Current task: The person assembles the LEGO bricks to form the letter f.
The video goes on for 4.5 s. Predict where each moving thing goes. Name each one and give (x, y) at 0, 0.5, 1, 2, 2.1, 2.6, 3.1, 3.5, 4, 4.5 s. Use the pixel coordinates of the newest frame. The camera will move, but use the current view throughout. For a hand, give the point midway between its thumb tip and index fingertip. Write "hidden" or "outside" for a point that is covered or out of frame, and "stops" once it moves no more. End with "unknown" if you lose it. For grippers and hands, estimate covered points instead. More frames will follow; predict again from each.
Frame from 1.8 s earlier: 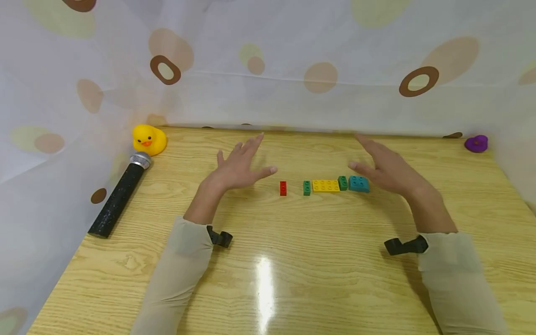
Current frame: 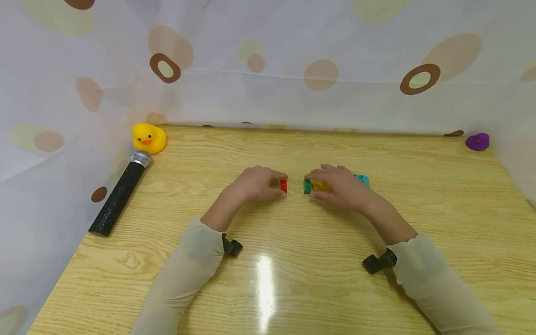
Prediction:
small red brick: (284, 186) (284, 186) (283, 187) (292, 193) (291, 193) (292, 196) (293, 199) hidden hidden hidden
small green brick: (307, 186) (308, 191) (309, 193) (299, 193) (297, 194) (297, 193) stops
left hand: (292, 185) (293, 185) (292, 188) (300, 195) stops
right hand: (313, 186) (313, 190) (312, 192) (303, 193) (301, 193) (300, 191) stops

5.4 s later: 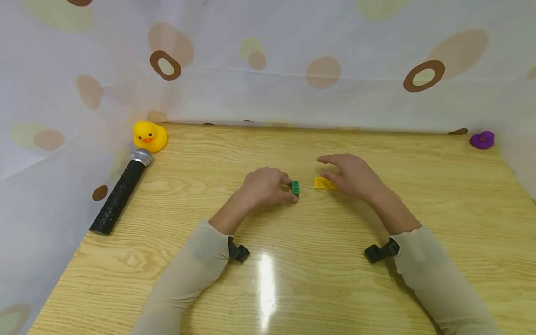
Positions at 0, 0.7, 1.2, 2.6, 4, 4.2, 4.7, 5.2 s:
long yellow brick: (325, 183) (325, 182) (323, 181) (306, 185) (300, 185) stops
right hand: (323, 167) (329, 179) (329, 180) (309, 185) (303, 185) stops

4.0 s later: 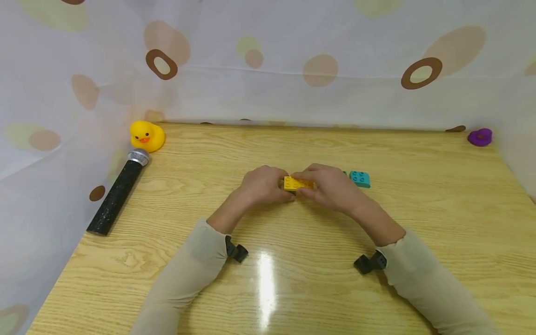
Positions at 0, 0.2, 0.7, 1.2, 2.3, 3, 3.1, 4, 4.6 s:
small green brick: hidden hidden hidden hidden hidden (344, 180) (344, 180) (342, 177) (335, 166)
right hand: (301, 184) (300, 183) (300, 183) (300, 183) (304, 182) (331, 162) (334, 162) (343, 176) (338, 166)

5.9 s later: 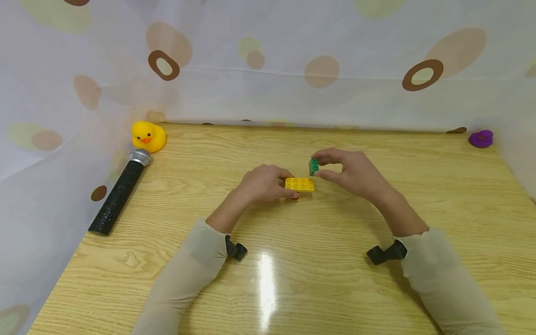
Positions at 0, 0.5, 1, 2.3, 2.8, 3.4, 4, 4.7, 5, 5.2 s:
small green brick: (314, 166) (300, 180) (298, 182) (299, 182) (298, 182) (292, 177) stops
turquoise brick: (361, 181) (361, 181) (361, 181) (361, 181) (361, 181) (361, 181) (358, 177) (355, 166) (353, 161) (351, 155)
right hand: (318, 166) (305, 179) (302, 180) (307, 180) (318, 169) (350, 165) (356, 175) (356, 163) (352, 158) (352, 153)

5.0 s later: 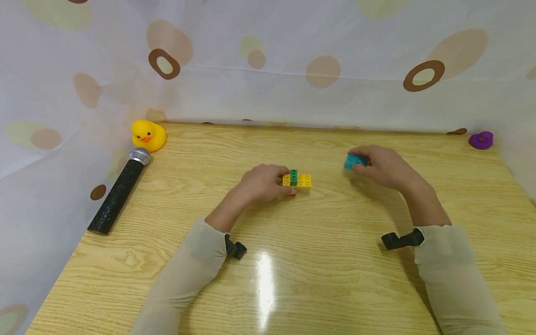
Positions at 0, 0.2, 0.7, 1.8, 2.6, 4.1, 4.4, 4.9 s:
turquoise brick: (354, 162) (352, 156) (348, 150) (315, 168) (306, 175) stops
right hand: (353, 159) (352, 153) (348, 149) (318, 167) (307, 176) stops

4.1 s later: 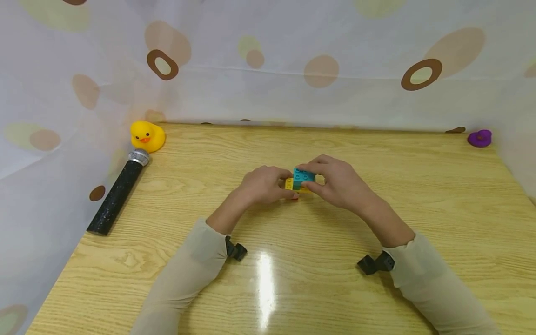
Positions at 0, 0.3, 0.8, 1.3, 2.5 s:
long yellow brick: (299, 189) (299, 189) (300, 188) (298, 181) (302, 175)
small green brick: (297, 185) (297, 185) (297, 184) (297, 178) (298, 169)
turquoise brick: (304, 176) (305, 176) (304, 176) (305, 169) (306, 161)
left hand: (300, 186) (300, 187) (300, 188) (302, 179) (304, 164)
right hand: (305, 177) (305, 178) (305, 176) (308, 167) (312, 164)

